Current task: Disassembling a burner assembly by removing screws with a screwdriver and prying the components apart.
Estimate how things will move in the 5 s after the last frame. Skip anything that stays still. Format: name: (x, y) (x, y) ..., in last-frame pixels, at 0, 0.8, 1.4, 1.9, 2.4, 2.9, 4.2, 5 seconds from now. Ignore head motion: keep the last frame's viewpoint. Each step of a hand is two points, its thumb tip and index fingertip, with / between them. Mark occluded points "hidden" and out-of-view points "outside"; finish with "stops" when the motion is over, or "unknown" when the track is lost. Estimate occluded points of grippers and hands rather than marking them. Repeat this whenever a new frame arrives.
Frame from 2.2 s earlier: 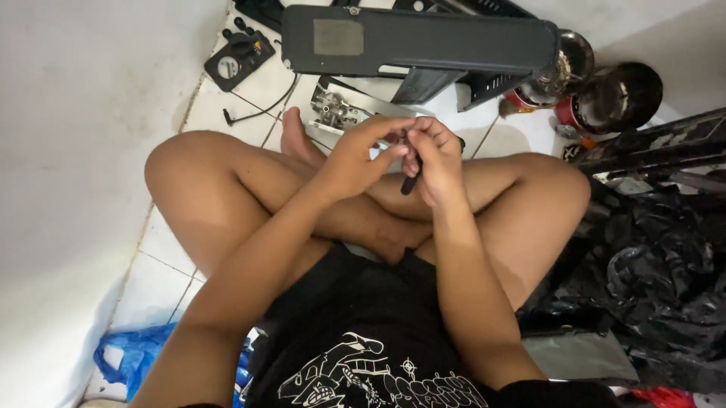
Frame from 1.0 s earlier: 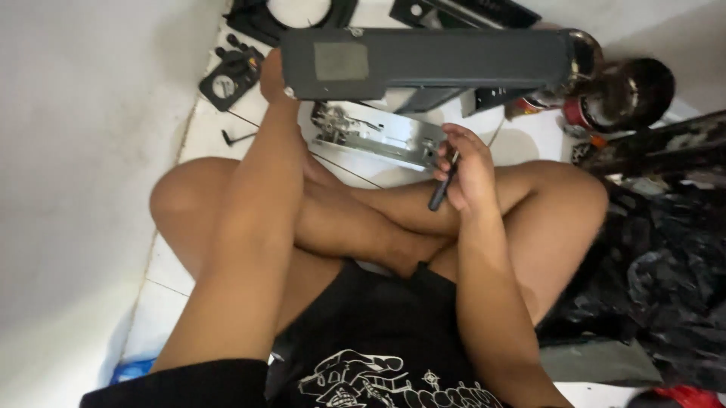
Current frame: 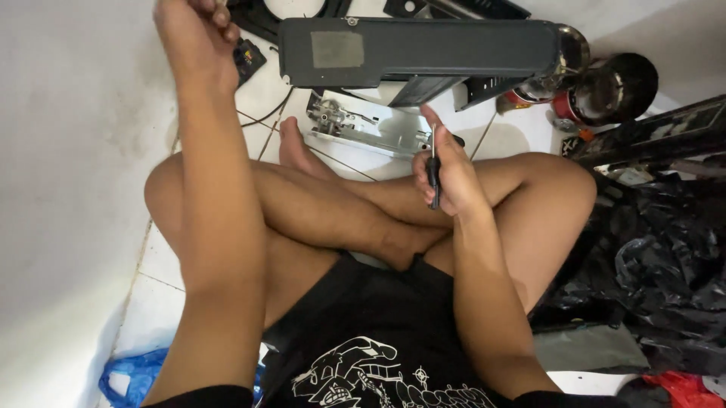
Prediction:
black-handled screwdriver: (433, 170) (444, 133) (434, 122) (437, 124) (441, 124) stops
dark gray stove body: (417, 49) (417, 49) (437, 37) (440, 34) stops
dark metal divider plate: (422, 90) (422, 90) (451, 82) (453, 77) stops
left hand: outside (430, 97)/(412, 60) (421, 65)/(423, 96) (423, 66)/(428, 69) (428, 69)/(434, 77) (426, 66)/(431, 83) (432, 67)/(441, 78) (428, 70)/(436, 73)
right hand: (443, 126)/(422, 108) (445, 143)/(442, 106) (434, 138)/(436, 105) (450, 120)/(429, 104) (456, 117)/(434, 108) (459, 117)/(452, 105) (468, 108)/(440, 100) (467, 112)/(448, 100)

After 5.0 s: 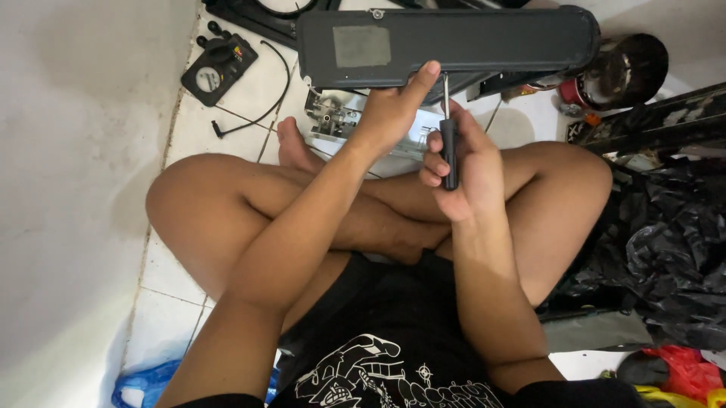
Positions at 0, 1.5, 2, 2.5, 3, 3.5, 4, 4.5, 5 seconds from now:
black-handled screwdriver: (448, 129) (467, 101) (454, 100) (456, 100) (462, 101) (465, 102) (476, 111) (445, 132) (448, 130)
dark metal divider plate: (463, 83) hidden hidden hidden hidden hidden hidden (425, 93) (425, 93)
small silver screw: (446, 74) (447, 72) (448, 73) (450, 73) (456, 72) (458, 77) (466, 87) (433, 113) (426, 112)
left hand: (429, 72)/(437, 74) (434, 74)/(441, 75) (432, 70)/(444, 74) (433, 71)/(445, 76) (435, 75)/(446, 77) (444, 74)/(437, 68) (442, 87)/(432, 84) (430, 112)/(435, 100) (422, 111)/(422, 115)
right hand: (471, 113)/(450, 101) (446, 78)/(444, 82) (444, 77)/(456, 76) (445, 83)/(458, 76) (450, 80)/(457, 79) (459, 78)/(455, 83) (468, 90)/(468, 91) (437, 113)/(435, 116) (427, 115)/(427, 112)

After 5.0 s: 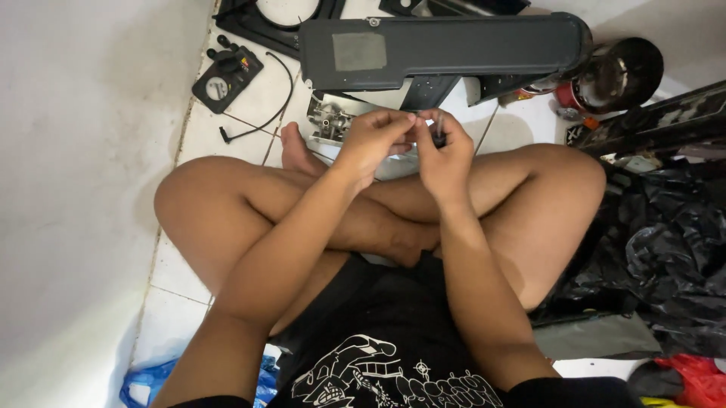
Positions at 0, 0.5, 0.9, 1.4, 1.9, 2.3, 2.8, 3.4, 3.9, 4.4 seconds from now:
black-handled screwdriver: (439, 134) (468, 132) (469, 134) (466, 130) (469, 131) (445, 133) (461, 110) (464, 129) (433, 125) (415, 125)
dark gray stove body: (442, 49) (433, 56) (431, 59) (434, 67) (434, 70) (421, 87) (442, 42) (431, 37) (434, 50) (428, 48)
dark metal divider plate: (429, 91) (429, 91) (429, 91) (429, 91) (429, 91) (416, 125) (449, 93) (440, 129) (417, 126) (400, 130)
left hand: (414, 116)/(414, 120) (328, 76)/(332, 79) (269, 32)/(279, 36) (269, 37)/(271, 38) (255, 34)/(258, 31) (303, 29)/outside (405, 55)/(417, 7) (419, 77)/(442, 25) (410, 90)/(418, 42) (335, 85)/(296, 24)
right hand: (418, 120)/(418, 117) (458, 120)/(457, 109) (469, 115)/(470, 105) (462, 115)/(468, 100) (463, 117)/(469, 103) (433, 116)/(452, 101) (445, 124)/(451, 110) (449, 137)/(449, 119) (423, 124)/(423, 110) (407, 125)/(406, 110)

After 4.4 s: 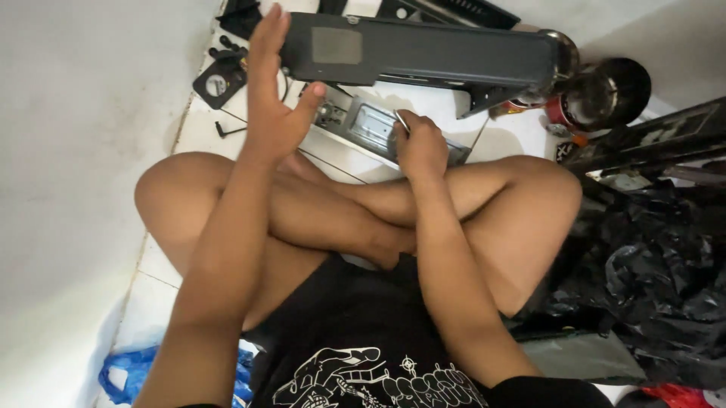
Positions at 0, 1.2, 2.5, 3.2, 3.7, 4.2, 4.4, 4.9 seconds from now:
black-handled screwdriver: (407, 129) (385, 116) (377, 129) (424, 206) (464, 75) outside outside (439, 0)
dark gray stove body: (417, 52) (390, 56) (401, 48) (404, 53) (394, 90) (397, 82) (401, 74) (398, 62)
silver gas valve bracket: (361, 129) (361, 129) (340, 134) (349, 168) (465, 49) outside outside (394, 9)
dark metal divider plate: (391, 133) (349, 117) (333, 113) (320, 183) (485, 16) outside outside outside
left hand: (325, 82)/(289, 20) (267, 32)/outside (294, 39)/outside (285, 40)/(292, 6) (279, 58)/(283, 15) (284, 54)/(291, 8) (283, 48)/(291, 2) (282, 40)/outside
right hand: (399, 129)/(399, 114) (366, 120)/(379, 94) (372, 135)/(373, 116) (423, 175)/(416, 166) (576, 88)/(607, 49) outside outside (436, 7)/outside

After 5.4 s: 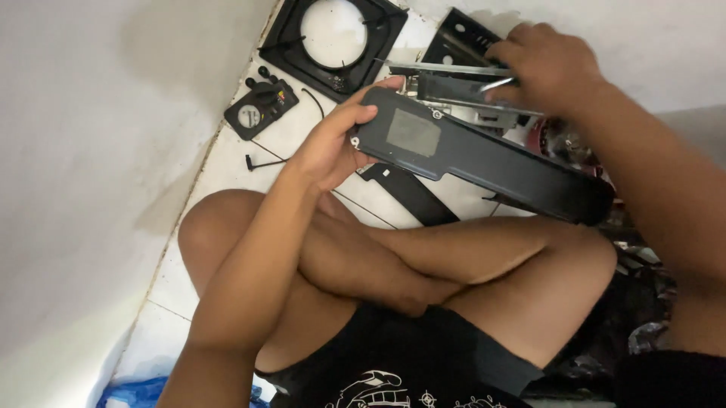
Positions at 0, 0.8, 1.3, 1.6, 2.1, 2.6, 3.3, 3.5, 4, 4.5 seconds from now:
black-handled screwdriver: (508, 82) (503, 130) (458, 109) (461, 117) (488, 109) (451, 84) (432, 88) (429, 85) (416, 87) (420, 89)
dark gray stove body: (482, 159) (463, 160) (445, 142) (446, 149) (448, 145) (437, 143) stops
silver gas valve bracket: (465, 93) (374, 96) stops
dark metal divider plate: (474, 91) (391, 129) stops
small silver screw: (437, 114) (437, 114) (437, 114) (437, 114) (437, 114) (405, 110) stops
left hand: (370, 115)/(399, 84) (361, 132)/(405, 107) (395, 135)/(406, 119) (390, 122)/(403, 113) (373, 122)/(394, 113) (385, 125)/(391, 109) (385, 126)/(392, 112) (385, 126)/(390, 110) (382, 124)/(387, 107) (381, 123)/(385, 106)
right hand: (495, 96)/(498, 49) (495, 146)/(485, 118) (452, 122)/(450, 90) (467, 138)/(476, 106) (502, 116)/(494, 95) (454, 77)/(459, 67) (434, 79)/(443, 61) (429, 76)/(475, 36) (433, 77)/(429, 60) (442, 80)/(443, 57)

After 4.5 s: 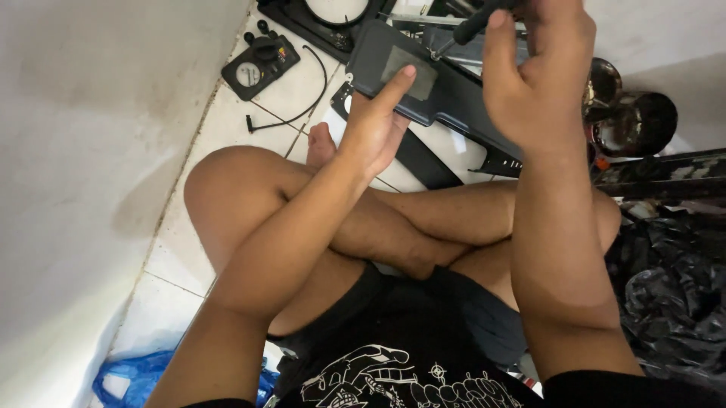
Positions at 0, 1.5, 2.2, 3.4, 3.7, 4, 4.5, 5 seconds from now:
black-handled screwdriver: (470, 27) (460, 33) (469, 27) (469, 31) (525, 23) hidden hidden hidden
dark gray stove body: (461, 97) (457, 98) (462, 99) (463, 99) (470, 103) (456, 105) (444, 99) (445, 99)
left hand: (408, 76)/(410, 58) (410, 77)/(421, 67) (412, 79)/(421, 70) (414, 80)/(422, 71) (414, 82)/(423, 70) (413, 81)/(424, 69) (415, 83)/(426, 68) (417, 82)/(429, 72)
right hand: (494, 17)/outside (469, 15)/outside (486, 15)/outside (477, 9)/outside outside (447, 58)/(453, 37) (446, 60)/(449, 54) (451, 65)/(442, 54)

